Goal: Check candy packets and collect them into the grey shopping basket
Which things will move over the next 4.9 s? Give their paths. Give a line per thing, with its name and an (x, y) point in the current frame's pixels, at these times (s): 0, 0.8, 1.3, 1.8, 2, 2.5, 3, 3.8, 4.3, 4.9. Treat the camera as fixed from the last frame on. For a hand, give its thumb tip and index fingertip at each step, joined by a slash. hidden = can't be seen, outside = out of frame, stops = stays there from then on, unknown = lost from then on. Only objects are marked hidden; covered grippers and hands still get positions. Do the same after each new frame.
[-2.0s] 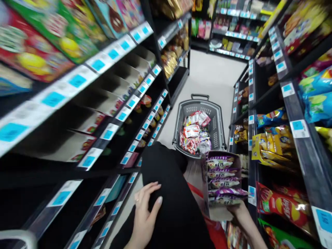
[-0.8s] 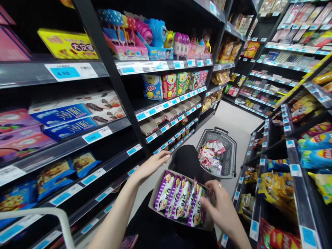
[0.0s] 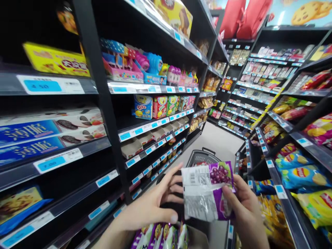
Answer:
purple grape QQ candy packet: (207, 192) (195, 208) (181, 175) (187, 187) (185, 193) (192, 198) (187, 200) (192, 192) (173, 167) (182, 182)
left hand: (181, 211)/(184, 165) (186, 216)/(191, 202) (179, 178)/(180, 170) (172, 189)/(170, 163) (177, 203)/(180, 179) (177, 195)/(176, 195) (177, 185)/(171, 186) (176, 181)/(164, 200) (173, 190)/(174, 162) (171, 182)/(166, 168)
right hand: (223, 186)/(218, 177) (192, 178)/(191, 177) (195, 196)/(212, 162) (207, 189)/(215, 175) (210, 202)/(212, 180) (221, 204)/(216, 203) (215, 189)/(215, 192) (219, 189)/(221, 204) (176, 190)/(166, 184) (201, 186)/(201, 180)

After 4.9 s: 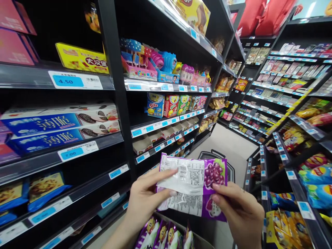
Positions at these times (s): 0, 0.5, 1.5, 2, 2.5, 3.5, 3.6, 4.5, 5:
purple grape QQ candy packet: (192, 187) (195, 193) (198, 186) (192, 179) (198, 215) (180, 183) (182, 185) (190, 197) (230, 194)
left hand: (180, 185)/(176, 169) (179, 185)/(175, 194) (179, 175)/(172, 195) (169, 167)/(178, 176) (184, 229)/(196, 209) (162, 178)/(163, 152) (161, 190)/(156, 149) (181, 184)/(174, 180) (170, 248)/(171, 242)
right hand: (213, 194)/(214, 188) (219, 189)/(217, 199) (220, 185)/(232, 206) (234, 194)/(221, 184) (209, 189)/(206, 181) (196, 203)/(209, 184) (203, 205)/(210, 194) (210, 189)/(211, 188) (235, 191)/(236, 194)

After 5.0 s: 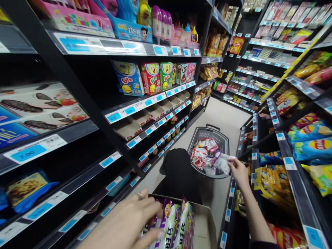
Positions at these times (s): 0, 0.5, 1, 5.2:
purple grape QQ candy packet: (223, 163) (210, 167) hidden hidden
purple grape QQ candy packet: (184, 225) (180, 209) (176, 194) (198, 220)
right hand: (227, 159)/(228, 162) (209, 163)/(210, 162) (212, 184)/(198, 164) (224, 203)/(216, 187)

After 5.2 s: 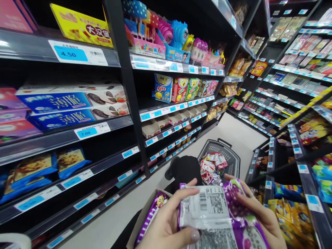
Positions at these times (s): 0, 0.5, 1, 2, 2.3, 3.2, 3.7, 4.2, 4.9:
purple grape QQ candy packet: (220, 216) (206, 213) (201, 212) (205, 212) (205, 222) (198, 191) (198, 215) (204, 213) (239, 180)
left hand: (203, 231)/(199, 193) (190, 215)/(192, 212) (186, 197)/(182, 202) (171, 190)/(183, 207) unknown

